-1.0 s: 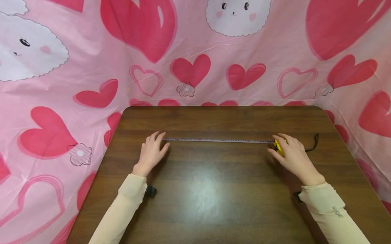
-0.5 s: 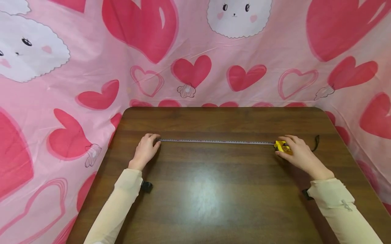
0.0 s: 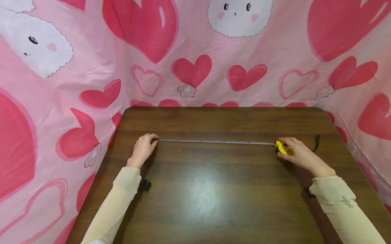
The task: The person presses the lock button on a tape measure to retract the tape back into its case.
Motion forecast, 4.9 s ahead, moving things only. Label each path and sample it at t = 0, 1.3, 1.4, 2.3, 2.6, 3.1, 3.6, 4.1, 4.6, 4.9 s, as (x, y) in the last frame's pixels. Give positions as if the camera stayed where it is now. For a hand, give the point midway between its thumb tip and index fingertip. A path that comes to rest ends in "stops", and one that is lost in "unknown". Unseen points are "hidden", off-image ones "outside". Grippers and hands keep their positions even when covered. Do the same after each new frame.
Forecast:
left hand: (157, 140) (156, 142) (156, 142) (156, 145) (155, 145) (155, 144) (158, 144) (160, 145) (163, 146) (164, 146)
right hand: (280, 148) (284, 154) (285, 154) (287, 156) (286, 151) (287, 153) (287, 153) (285, 153) stops

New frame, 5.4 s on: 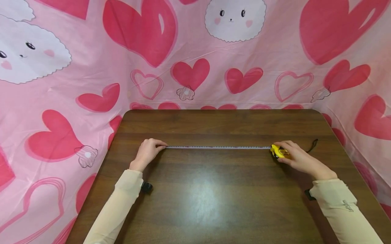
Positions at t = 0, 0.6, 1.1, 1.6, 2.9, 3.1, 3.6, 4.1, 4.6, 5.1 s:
yellow tape measure: (279, 152) (276, 152) (274, 152) (273, 153) (271, 152) (270, 152) (268, 152) (266, 152) (264, 153) (262, 153)
left hand: (165, 147) (168, 146) (170, 146) (172, 146) (178, 146) (178, 146) (180, 147) (182, 147) (184, 147) (186, 148)
right hand: (278, 154) (275, 154) (273, 154) (272, 154) (269, 153) (268, 153) (266, 153) (264, 153) (262, 154) (260, 154)

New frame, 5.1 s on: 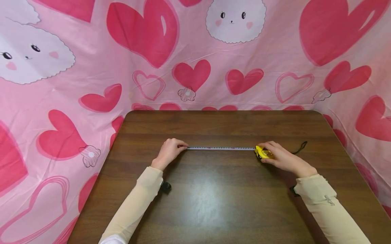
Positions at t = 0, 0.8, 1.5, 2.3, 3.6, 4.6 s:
yellow tape measure: (263, 153) (260, 153) (257, 153) (253, 153) (246, 154) (243, 154)
left hand: (187, 148) (190, 147) (194, 147) (198, 148) (203, 149) (207, 148)
right hand: (261, 154) (258, 154) (255, 154) (251, 154) (244, 156) (241, 156)

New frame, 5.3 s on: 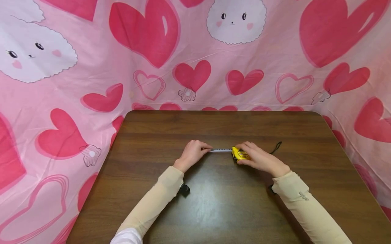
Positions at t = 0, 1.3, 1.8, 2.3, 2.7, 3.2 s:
yellow tape measure: (239, 155) (232, 156) (230, 157) (229, 157) (229, 158) (243, 155)
left hand: (212, 149) (219, 151) (221, 152) (222, 151) (223, 151) (208, 151)
right hand: (237, 156) (230, 158) (228, 160) (226, 159) (227, 160) (241, 157)

